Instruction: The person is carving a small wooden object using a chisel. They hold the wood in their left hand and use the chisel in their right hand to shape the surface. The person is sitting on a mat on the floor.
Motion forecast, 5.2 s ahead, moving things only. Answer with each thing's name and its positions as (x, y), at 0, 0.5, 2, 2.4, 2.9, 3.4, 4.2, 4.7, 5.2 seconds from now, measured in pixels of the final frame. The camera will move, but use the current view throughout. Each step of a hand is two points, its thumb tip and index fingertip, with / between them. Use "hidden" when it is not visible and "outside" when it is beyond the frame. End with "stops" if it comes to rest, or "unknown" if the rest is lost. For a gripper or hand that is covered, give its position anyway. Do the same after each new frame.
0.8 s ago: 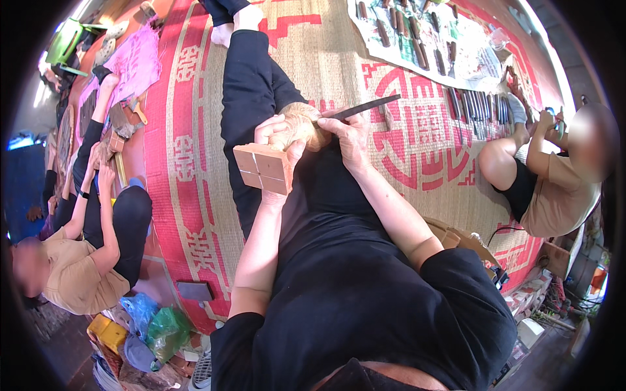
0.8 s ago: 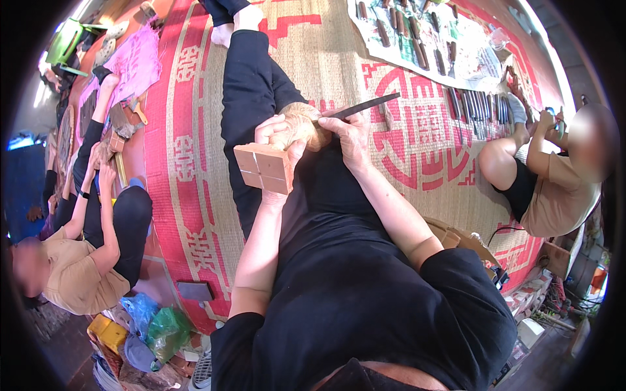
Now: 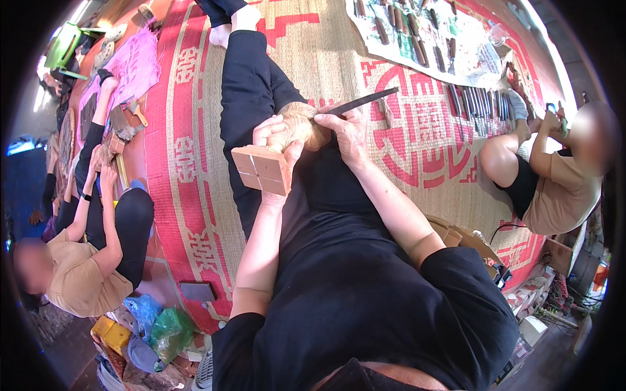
long flat dark metal chisel: (357, 103) (358, 100) (363, 81) (339, 80) (338, 73) (327, 73) (317, 72) stops
right hand: (320, 117)/(323, 115) (321, 116)/(327, 114) (327, 99)/(327, 98) (309, 112)/(311, 107) (314, 104)/(316, 102) (306, 111)/(308, 106) (305, 107)/(308, 102) (301, 113)/(302, 106) (311, 97)/(317, 92)

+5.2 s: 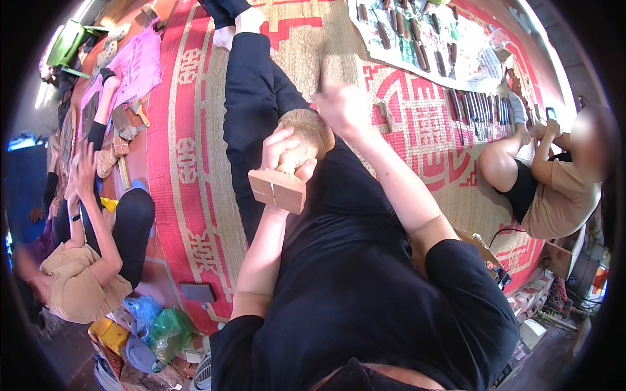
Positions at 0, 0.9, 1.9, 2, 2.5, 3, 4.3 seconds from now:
carved wooden statuette with square base: (292, 158) (308, 159) (285, 143) stops
long flat dark metal chisel: (322, 73) (375, 100) (376, 104) (378, 103) (352, 101) (352, 102) (363, 119)
left hand: (317, 160)/(296, 142) (336, 179)/(314, 155) (297, 155)/(275, 134) stops
right hand: (314, 100)/(320, 96) (355, 109)/(354, 110) (352, 115)/(352, 115) (350, 115)/(350, 113) (320, 122)/(321, 116) (315, 125)/(319, 120) (320, 133)/(324, 130)

